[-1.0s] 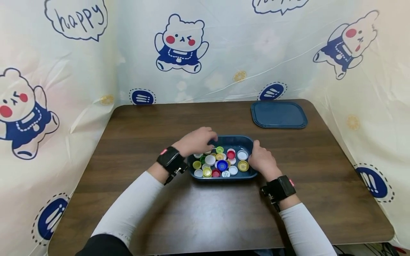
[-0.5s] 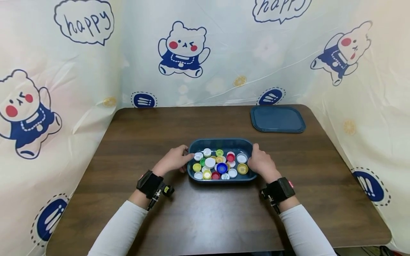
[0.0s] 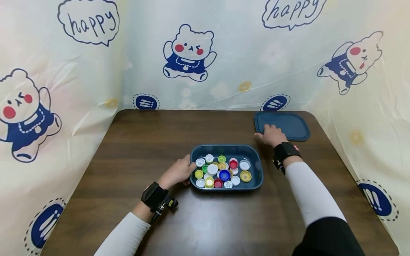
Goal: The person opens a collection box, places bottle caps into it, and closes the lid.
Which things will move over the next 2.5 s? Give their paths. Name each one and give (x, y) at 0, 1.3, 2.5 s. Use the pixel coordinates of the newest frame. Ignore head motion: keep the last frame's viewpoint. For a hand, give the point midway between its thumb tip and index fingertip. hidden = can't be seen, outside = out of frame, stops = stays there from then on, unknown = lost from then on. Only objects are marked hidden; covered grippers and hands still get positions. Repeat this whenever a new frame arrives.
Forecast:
blue plastic box lid: (283, 127) (268, 112) (225, 164)
left hand: (189, 164) (189, 146) (188, 164)
right hand: (256, 132) (297, 113) (251, 156)

